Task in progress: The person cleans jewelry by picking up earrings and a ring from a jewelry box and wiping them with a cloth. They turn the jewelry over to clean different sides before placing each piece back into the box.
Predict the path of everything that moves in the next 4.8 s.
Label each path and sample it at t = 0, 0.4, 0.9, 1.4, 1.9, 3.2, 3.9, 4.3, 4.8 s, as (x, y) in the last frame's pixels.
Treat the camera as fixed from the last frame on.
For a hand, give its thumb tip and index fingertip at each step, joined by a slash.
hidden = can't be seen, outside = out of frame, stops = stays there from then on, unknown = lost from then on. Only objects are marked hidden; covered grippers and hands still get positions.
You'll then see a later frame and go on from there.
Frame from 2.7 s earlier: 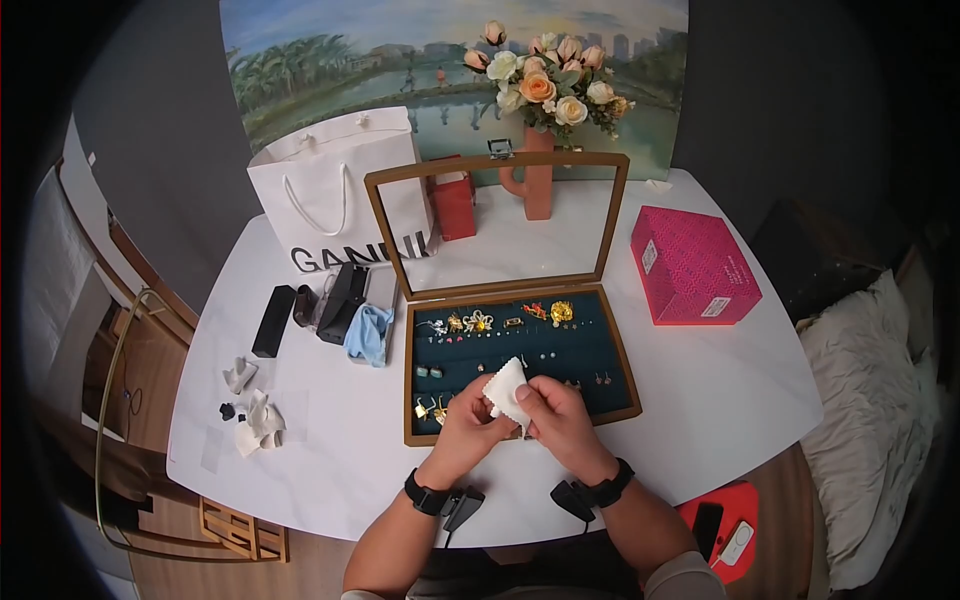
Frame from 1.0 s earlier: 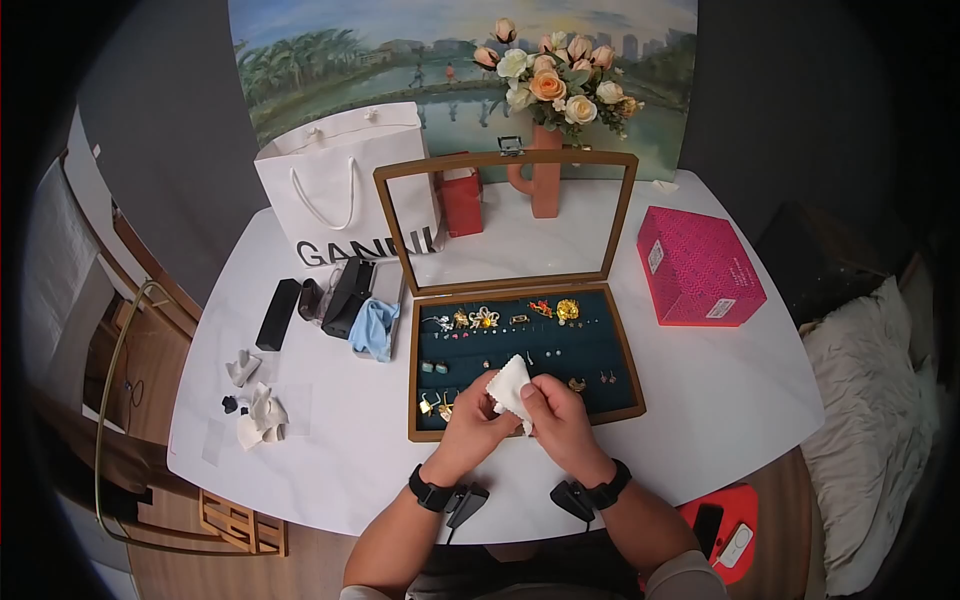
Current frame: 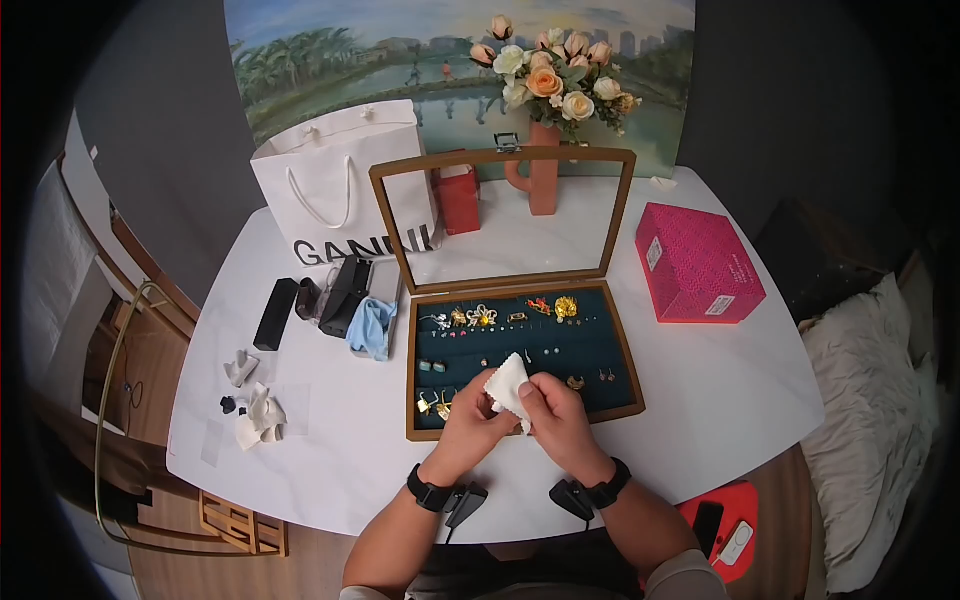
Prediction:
white polishing cloth: (509, 385) (508, 385) (508, 386) (508, 386) (513, 384) (535, 373) (540, 361) (652, 337) (671, 338)
left hand: (519, 411)/(518, 380) (521, 412)/(519, 381) (519, 412)/(519, 380) (520, 412)/(520, 381) (524, 414)/(523, 385) (522, 404)/(520, 375) (520, 399)/(515, 369) (523, 411)/(517, 377) (535, 398)/(524, 375)
right hand: (523, 387)/(519, 401) (523, 388)/(520, 402) (522, 389)/(520, 401) (522, 390)/(520, 401) (526, 385)/(523, 401) (547, 370)/(540, 389) (553, 370)/(552, 384) (662, 333)/(648, 348) (679, 339)/(667, 350)

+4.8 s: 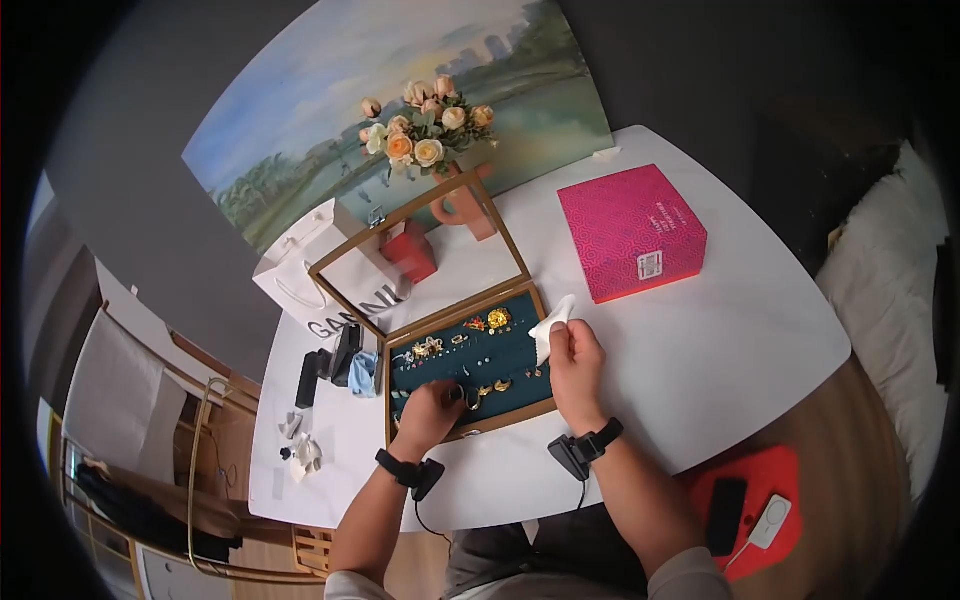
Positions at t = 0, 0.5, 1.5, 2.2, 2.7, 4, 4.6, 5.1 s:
white polishing cloth: (549, 327) (535, 340) (528, 346) (526, 352) (518, 359) (509, 367) (503, 372) (494, 340)
gold hoop earring: (473, 397) (473, 397) (473, 397) (473, 397) (473, 397) (473, 397) (471, 398) (459, 371)
left hand: (462, 404)/(454, 387) (460, 399)/(459, 394) (449, 412)/(454, 390) (443, 417)/(452, 394) (452, 414)/(449, 396) (400, 342)/(401, 336) (469, 413)/(462, 407) (449, 387)/(451, 385)
right hand: (555, 325)/(552, 338) (541, 336)/(539, 349) (533, 343)/(530, 357) (532, 346)/(528, 359) (523, 356)/(523, 368) (513, 365)/(515, 377) (505, 374)/(512, 385) (495, 340)/(502, 353)

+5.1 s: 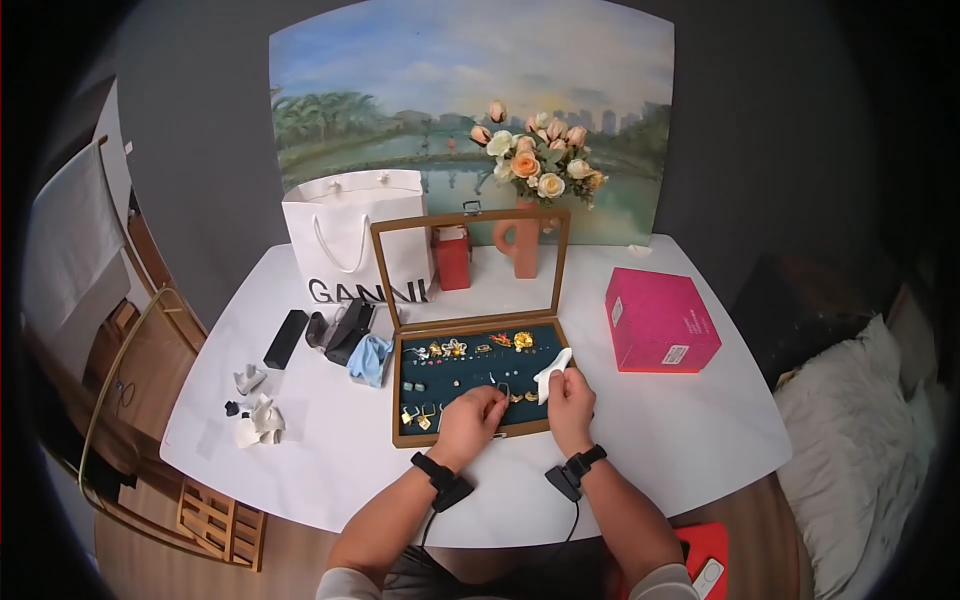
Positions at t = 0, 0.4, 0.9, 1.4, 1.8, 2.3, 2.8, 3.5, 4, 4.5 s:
white polishing cloth: (552, 372) (494, 389) (493, 407) (500, 405) (493, 409) (494, 403) (493, 414) (482, 416) (495, 412) (498, 412)
gold hoop earring: (501, 390) (473, 393) hidden hidden hidden hidden hidden (488, 411) stops
left hand: (502, 402)/(500, 401) (454, 390)/(457, 397) (479, 414)/(483, 416) (489, 422)/(491, 425) (495, 437)/(497, 439) (490, 433)/(490, 435) (491, 435)/(494, 437) (474, 417)/(473, 422) (469, 412)/(475, 424) (467, 407)/(472, 420)
right hand: (555, 373)/(554, 386) (500, 389)/(498, 405) (502, 403)/(494, 420) (509, 403)/(503, 417) (501, 404)/(506, 408) (507, 399)/(510, 406) (500, 408)/(504, 413) (478, 430)/(487, 426) (500, 409)/(504, 408) (505, 409)/(511, 408)

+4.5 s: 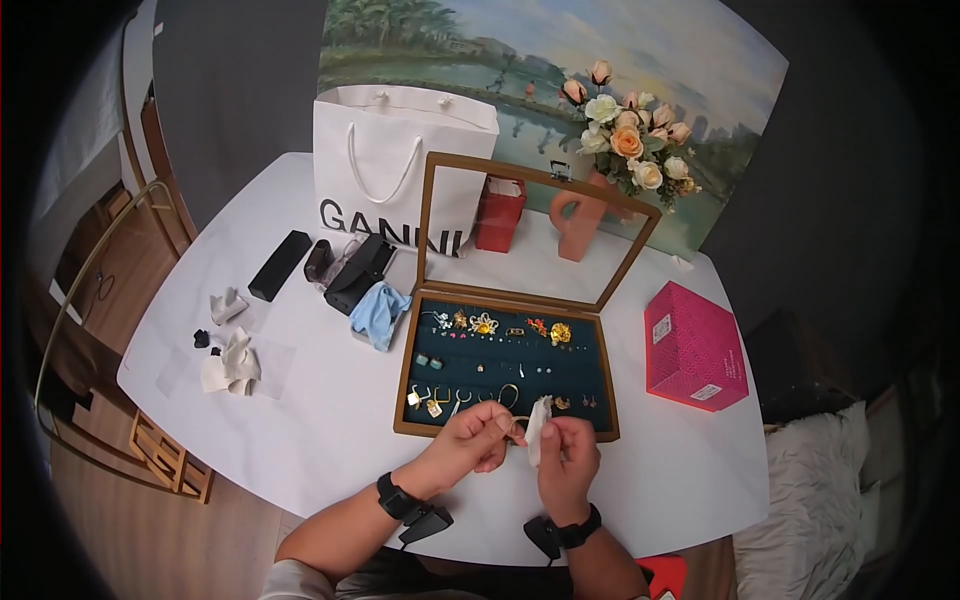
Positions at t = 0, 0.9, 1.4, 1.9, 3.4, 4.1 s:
white polishing cloth: (537, 427) (518, 436) stops
left hand: (505, 417)/(506, 432) (507, 423)/(506, 429) (512, 430)/(508, 426) (515, 431)/(523, 408) (521, 436)/(528, 420) (521, 435)/(527, 421)
right hand: (548, 427)/(553, 425) (522, 434)/(523, 429) stops

